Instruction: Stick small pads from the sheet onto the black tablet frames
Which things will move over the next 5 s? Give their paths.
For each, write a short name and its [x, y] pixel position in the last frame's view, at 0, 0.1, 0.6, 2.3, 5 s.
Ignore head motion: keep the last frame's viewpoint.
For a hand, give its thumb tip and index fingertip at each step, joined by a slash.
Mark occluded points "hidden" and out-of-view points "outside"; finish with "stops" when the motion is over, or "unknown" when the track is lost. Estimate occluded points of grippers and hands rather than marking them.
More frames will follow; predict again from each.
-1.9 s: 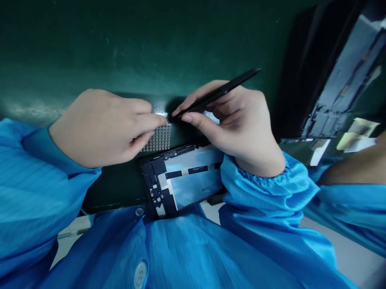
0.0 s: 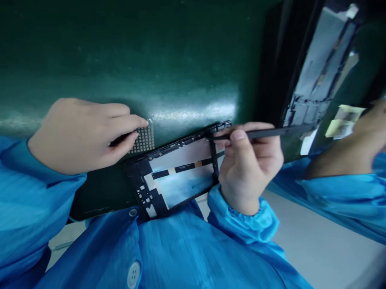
black tweezers: [264, 133] [254, 142] [266, 136] [265, 123] hidden
left hand: [137, 131]/[142, 122] [141, 132]/[142, 119] [137, 133]/[144, 119] [146, 131]/[134, 116] [139, 156]/[142, 147]
right hand: [227, 127]/[227, 129] [226, 140]/[231, 138] [209, 133]/[215, 128] [206, 131]/[210, 124] unknown

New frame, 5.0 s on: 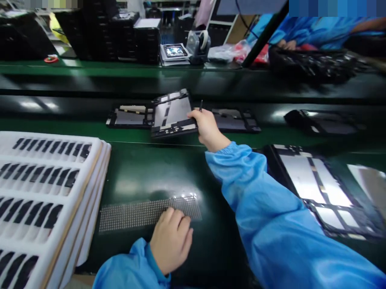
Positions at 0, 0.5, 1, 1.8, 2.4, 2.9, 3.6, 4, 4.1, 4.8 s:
black tweezers: hidden hidden [278, 193] [208, 182] [207, 185] [227, 219] [220, 211] [204, 193] [204, 194] [215, 253]
black tablet frame: [130, 116] [125, 115] [206, 199] [212, 260] stops
left hand: [188, 226]/[190, 220] [190, 226]/[196, 215] [136, 200]/[156, 191] [189, 203]/[187, 202] [186, 211]/[186, 199] [185, 200]/[185, 198] [182, 203]/[182, 204] [181, 204]/[183, 202] stops

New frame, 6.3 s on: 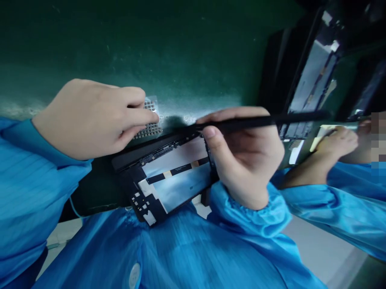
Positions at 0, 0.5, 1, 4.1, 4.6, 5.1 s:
black tweezers: [259, 121] [195, 104] [254, 136] hidden hidden hidden
left hand: [140, 115]/[146, 117] [134, 116]/[146, 121] [144, 118]/[145, 117] [59, 36]/[41, 15] unknown
right hand: [198, 132]/[202, 122] [164, 125]/[165, 120] [214, 133]/[222, 128] unknown

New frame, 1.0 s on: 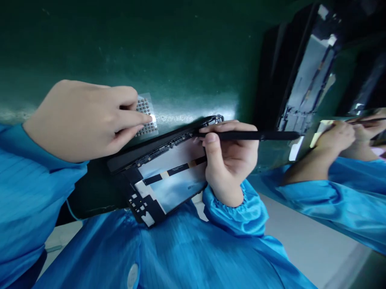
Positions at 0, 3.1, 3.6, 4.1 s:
left hand: [139, 120]/[141, 119] [51, 40]/[32, 20] unknown

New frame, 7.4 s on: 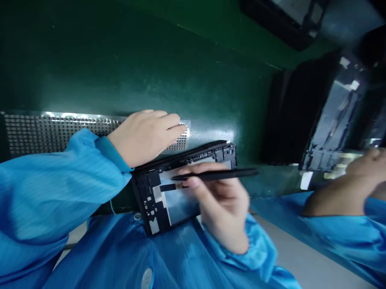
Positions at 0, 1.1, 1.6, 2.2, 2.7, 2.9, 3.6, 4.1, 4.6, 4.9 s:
black tweezers: [216, 175] [220, 117] [220, 120] [204, 196] [219, 121] [216, 123] [248, 175] [217, 123] [258, 171] [255, 173]
left hand: [176, 139]/[175, 136] [165, 143]/[166, 139] [165, 142]/[166, 136] [168, 137]/[169, 131] [165, 137]/[166, 135] [164, 139]/[166, 133] [169, 139]/[170, 130] stops
right hand: [192, 178]/[197, 171] [188, 129]/[192, 122] [192, 134]/[198, 129] [177, 182]/[181, 177] [187, 135]/[190, 127] [184, 134]/[190, 126] [213, 164]/[221, 161] [185, 134]/[188, 130] [226, 161]/[236, 159] [220, 162]/[227, 161]

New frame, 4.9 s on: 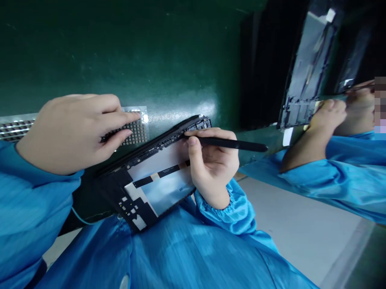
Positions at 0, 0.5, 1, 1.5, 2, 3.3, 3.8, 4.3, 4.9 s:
black tweezers: [226, 143] [172, 102] [250, 119] [251, 184] [249, 206] hidden [264, 148] [189, 49] [162, 73]
black tablet frame: [161, 177] [161, 177] [161, 177] [171, 173] [182, 169] hidden hidden hidden hidden
left hand: [128, 128]/[134, 117] [127, 127]/[133, 120] [135, 133]/[136, 119] unknown
right hand: [192, 141]/[196, 137] [140, 124]/[146, 117] [225, 130]/[225, 124] [223, 179]/[231, 177] [221, 195]/[219, 198] unknown

